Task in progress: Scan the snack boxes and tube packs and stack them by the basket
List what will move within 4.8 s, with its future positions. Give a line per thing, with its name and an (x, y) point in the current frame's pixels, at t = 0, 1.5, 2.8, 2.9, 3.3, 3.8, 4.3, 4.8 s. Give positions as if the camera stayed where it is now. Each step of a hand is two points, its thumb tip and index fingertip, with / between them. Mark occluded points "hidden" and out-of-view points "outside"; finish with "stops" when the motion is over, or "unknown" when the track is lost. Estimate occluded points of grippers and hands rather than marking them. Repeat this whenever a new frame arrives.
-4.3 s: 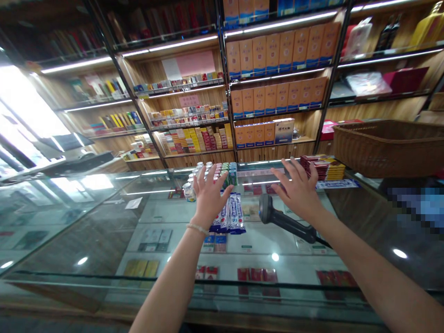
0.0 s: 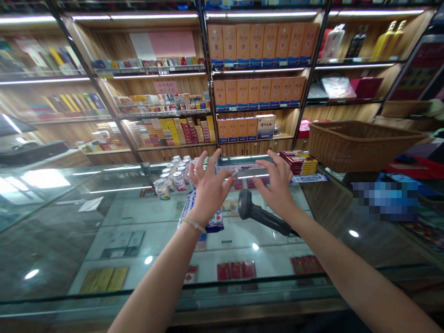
blue and white tube pack: (243, 170) (239, 172) (229, 180) (228, 179) (228, 180) (223, 183) (218, 180) (215, 178)
black handheld barcode scanner: (262, 215) (262, 215) (262, 215) (262, 215) (262, 215) (259, 211) (257, 205) (259, 195)
left hand: (232, 179)/(230, 179) (230, 180)/(208, 154) (221, 186)/(220, 180) (220, 186)/(219, 180) (221, 186)/(220, 180) (220, 187)/(221, 181) (216, 185)/(216, 179) (212, 184)/(212, 179)
right hand: (254, 177)/(254, 165) (255, 177)/(253, 180) (248, 199)/(253, 179) (248, 205)/(255, 180) (245, 223)/(255, 192) (250, 224)/(253, 203) (259, 214)/(257, 202) (259, 204)/(254, 196)

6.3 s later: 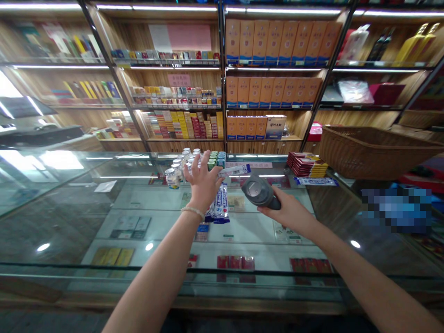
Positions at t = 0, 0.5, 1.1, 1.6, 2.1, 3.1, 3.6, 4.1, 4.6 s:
blue and white tube pack: (232, 170) (232, 171) (233, 171) (233, 171) (234, 170) (258, 174) (258, 171) (253, 177) (251, 175)
black handheld barcode scanner: (265, 196) (264, 197) (260, 206) (260, 208) (264, 210) stops
left hand: (221, 179)/(221, 172) (221, 178)/(221, 172) (223, 179)/(222, 173) (223, 179)/(223, 173) (224, 179)/(223, 173) (244, 183)/(241, 175) (244, 183)/(246, 169) (253, 185)/(242, 178) (240, 173)/(236, 179)
right hand: (258, 209)/(261, 197) (262, 207)/(266, 196) (257, 212)/(260, 203) (252, 217)/(259, 205) (249, 212)/(257, 182) (256, 181)/(260, 157) (256, 177)/(258, 167) (255, 179)/(257, 174) (256, 179)/(258, 173)

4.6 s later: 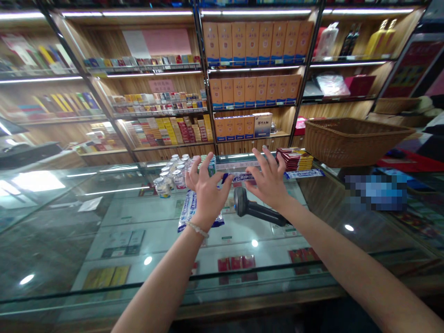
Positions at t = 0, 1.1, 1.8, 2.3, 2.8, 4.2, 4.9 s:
blue and white tube pack: (241, 177) (237, 170) (243, 182) (250, 172) (256, 168) (316, 165) (313, 166)
left hand: (230, 176)/(226, 182) (235, 175)/(232, 180) (233, 182)/(235, 185) (238, 184)/(230, 174) (230, 181)/(228, 176) (287, 173)/(288, 167) (288, 175)/(286, 172)
right hand: (246, 179)/(247, 173) (239, 185)/(246, 177) (246, 179)/(246, 172) (263, 165)/(263, 167) (268, 161)/(269, 164) (319, 163)/(318, 160) (317, 168)/(317, 166)

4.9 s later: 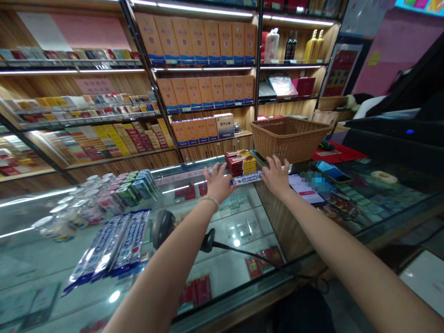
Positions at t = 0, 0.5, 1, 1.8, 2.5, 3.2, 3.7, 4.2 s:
left hand: (234, 186)/(233, 182) (235, 187)/(234, 184) (235, 187)/(234, 182) (236, 189)/(232, 168) (182, 183)/(176, 162) (119, 217)/(113, 198) (112, 231)/(110, 212) (112, 263)/(112, 225)
right hand: (262, 174)/(262, 171) (262, 174)/(263, 172) (263, 174)/(262, 172) (257, 175)/(256, 162) (218, 174)/(218, 158) (185, 191)/(188, 176) (186, 200)/(190, 186) (166, 215)/(171, 201)

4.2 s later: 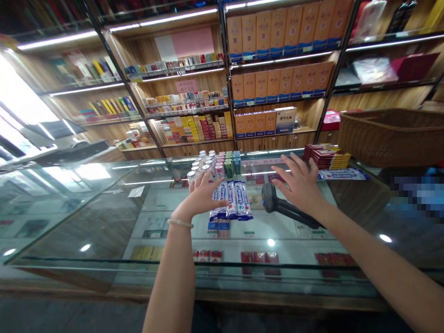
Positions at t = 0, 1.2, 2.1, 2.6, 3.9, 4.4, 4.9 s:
blue and white tube pack: (242, 200) (242, 200) (244, 194) (246, 187) (270, 165) (272, 170) (273, 169)
left hand: (229, 204)/(224, 180) (242, 227)/(240, 204) (238, 226)/(241, 205) (246, 203)/(236, 196) (251, 167)/(248, 169) (254, 171)/(252, 174) (256, 170)/(254, 170)
right hand: (275, 179)/(272, 170) (239, 184)/(238, 182) (247, 177)/(246, 177) (251, 172)/(251, 173) (288, 164)/(287, 168) (285, 168)/(287, 166) (285, 168)/(284, 169)

